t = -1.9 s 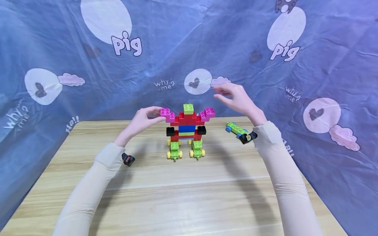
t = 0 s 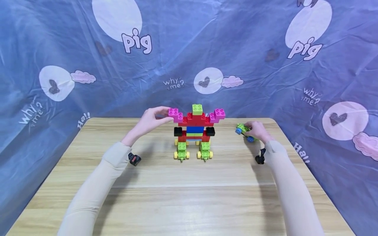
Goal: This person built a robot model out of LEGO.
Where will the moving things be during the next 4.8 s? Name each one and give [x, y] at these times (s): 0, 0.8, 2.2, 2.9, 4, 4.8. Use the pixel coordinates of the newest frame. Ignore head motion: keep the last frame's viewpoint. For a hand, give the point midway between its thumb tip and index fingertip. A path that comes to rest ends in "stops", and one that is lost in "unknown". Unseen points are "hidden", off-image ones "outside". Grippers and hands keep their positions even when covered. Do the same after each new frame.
green LEGO car base with blue wheels: [246, 132] [246, 131] [227, 97] [200, 101] [197, 106] [195, 105]
right hand: [250, 130] [250, 128] [230, 95] [202, 100] [197, 105] [196, 105]

